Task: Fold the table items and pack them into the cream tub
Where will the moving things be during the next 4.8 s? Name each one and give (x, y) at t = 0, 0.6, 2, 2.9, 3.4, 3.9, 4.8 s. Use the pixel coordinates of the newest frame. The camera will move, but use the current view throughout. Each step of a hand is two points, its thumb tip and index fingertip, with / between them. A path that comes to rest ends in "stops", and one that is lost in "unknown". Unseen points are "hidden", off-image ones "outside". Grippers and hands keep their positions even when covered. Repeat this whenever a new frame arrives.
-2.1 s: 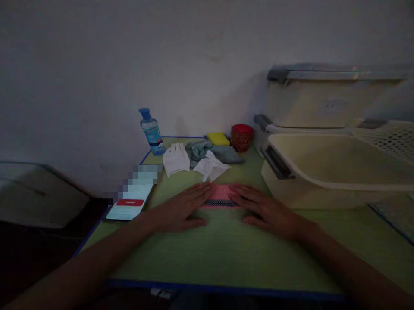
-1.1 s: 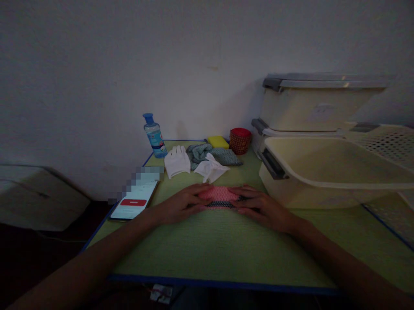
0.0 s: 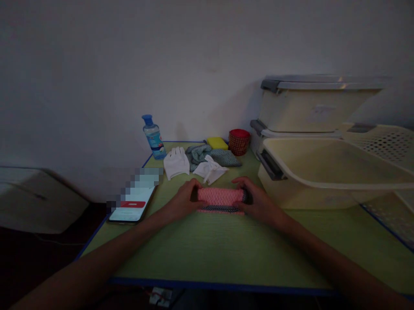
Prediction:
pink cloth with dark trim: (221, 200) (222, 197) (224, 204) (224, 202) (224, 202) (226, 200) (345, 144)
left hand: (206, 202)/(201, 191) (208, 194)/(208, 189) (208, 214)/(219, 200) (205, 189)/(212, 193) (203, 190)/(213, 193) (206, 206)/(213, 194) (307, 181)/(306, 175)
right hand: (235, 203)/(231, 183) (237, 196)/(229, 188) (241, 196)/(231, 195) (238, 209)/(227, 196) (238, 207)/(228, 197) (239, 203)/(231, 195) (369, 150)/(354, 142)

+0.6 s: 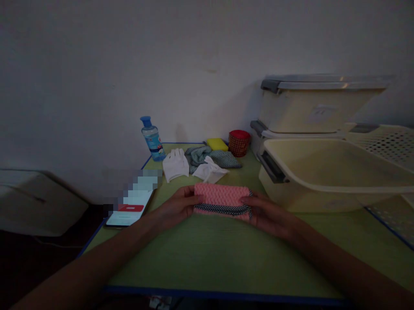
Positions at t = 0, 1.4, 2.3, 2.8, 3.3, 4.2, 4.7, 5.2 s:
pink cloth with dark trim: (222, 200) (223, 208) (224, 206) (223, 206) (226, 203) (350, 146) (357, 159) (295, 182)
open cream plastic tub: (336, 175) (336, 175) (336, 175) (336, 175) (336, 175) (336, 175) (356, 189) (355, 200)
left hand: (207, 198)/(207, 192) (207, 219)/(218, 203) (204, 192)/(212, 196) (201, 193)/(213, 196) (205, 210)/(213, 197) (310, 184)/(308, 178) (314, 212)/(289, 210) (302, 227)/(279, 229)
right hand: (237, 199)/(229, 191) (241, 199)/(231, 199) (238, 213)/(227, 199) (238, 210)/(228, 200) (239, 207)/(231, 199) (375, 152)/(359, 143) (370, 164)/(357, 154) (312, 186)/(300, 178)

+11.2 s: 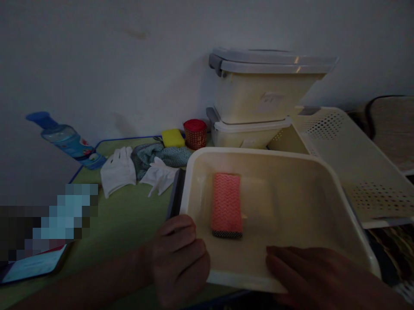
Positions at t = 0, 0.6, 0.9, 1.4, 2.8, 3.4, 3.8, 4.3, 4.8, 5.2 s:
open cream plastic tub: (268, 220) (266, 193) (261, 185) (269, 171) (279, 170) stops
round red container with gold pattern: (195, 134) (195, 134) (195, 134) (195, 134) (195, 134) (195, 134) (195, 134) (198, 133) (193, 127) (167, 133)
white glove: (159, 176) (159, 176) (159, 176) (159, 176) (157, 180) (154, 180) (101, 201) stops
left hand: (207, 254)/(198, 268) (210, 226)/(205, 228) (204, 215)/(220, 202) (206, 215)/(223, 200) (157, 184)/(163, 172) (145, 189)/(161, 174) (161, 169)/(161, 146) (206, 135)/(185, 119) (200, 125)/(184, 117) (161, 122)/(159, 123)
right hand: (275, 271)/(270, 276) (271, 241)/(258, 236) (268, 220)/(253, 210) (280, 198)/(270, 192) (165, 202)/(161, 186) (192, 175)/(187, 172) (176, 188)/(174, 177) stops

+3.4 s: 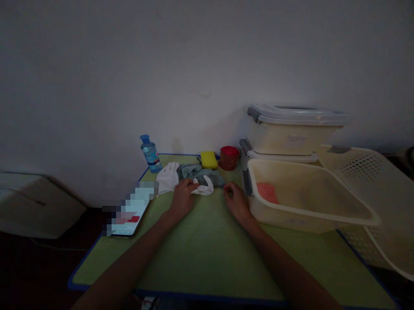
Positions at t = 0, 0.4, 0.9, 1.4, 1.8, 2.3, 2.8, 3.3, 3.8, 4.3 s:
round red container with gold pattern: (229, 158) (229, 158) (231, 157) (228, 153) (213, 156) (202, 185) (207, 195) stops
white glove: (203, 187) (185, 191) stops
left hand: (188, 195)/(200, 186) (204, 181)/(206, 164) (238, 160)/(223, 146) (235, 152)/(222, 145) (212, 148)/(208, 148) (194, 177)/(202, 177) (203, 186)/(206, 185) (209, 197)/(207, 186) (208, 213)/(203, 171) (211, 217)/(206, 179)
right hand: (225, 190)/(221, 187) (212, 199)/(210, 189) (214, 198)/(212, 192) (214, 197)/(211, 192) (213, 198)/(211, 191) (215, 199)/(213, 189) (203, 216)/(217, 174) (203, 219)/(219, 176) (205, 216)/(218, 178) (209, 219)/(215, 179)

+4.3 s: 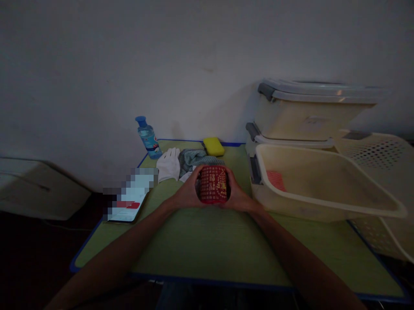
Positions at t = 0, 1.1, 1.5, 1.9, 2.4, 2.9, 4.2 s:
round red container with gold pattern: (213, 184) (213, 175) (214, 177) (213, 177) (218, 180) (216, 180) (215, 185)
left hand: (215, 205)/(210, 166) (209, 183)/(207, 159) (207, 182)/(209, 161) (209, 184)/(209, 162) (212, 194)/(209, 162) (206, 181)/(208, 163) (213, 204)/(209, 164)
right hand: (213, 207)/(219, 165) (226, 179)/(221, 159) (229, 171)/(222, 164) (226, 176)/(221, 163) (224, 182)/(221, 163) (219, 186)/(220, 164) (215, 205)/(220, 161)

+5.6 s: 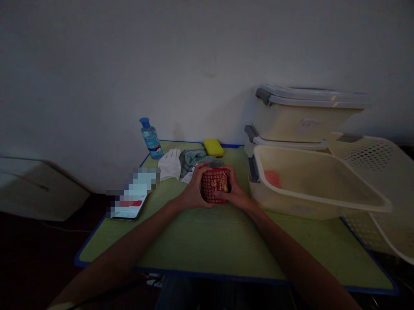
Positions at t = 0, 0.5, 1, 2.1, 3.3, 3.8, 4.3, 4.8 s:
left hand: (218, 206)/(213, 170) (214, 205)/(209, 164) (212, 177)/(216, 172) (214, 179)/(216, 174) (206, 173)/(211, 166) (203, 168)/(212, 167) (208, 186)/(219, 180) (203, 184)/(213, 184)
right hand: (213, 193)/(221, 169) (225, 186)/(221, 170) (225, 177)/(221, 172) (223, 179)/(220, 172) (226, 183)/(217, 170) (219, 189)/(218, 169) (218, 177)/(219, 169) (223, 179)/(219, 172)

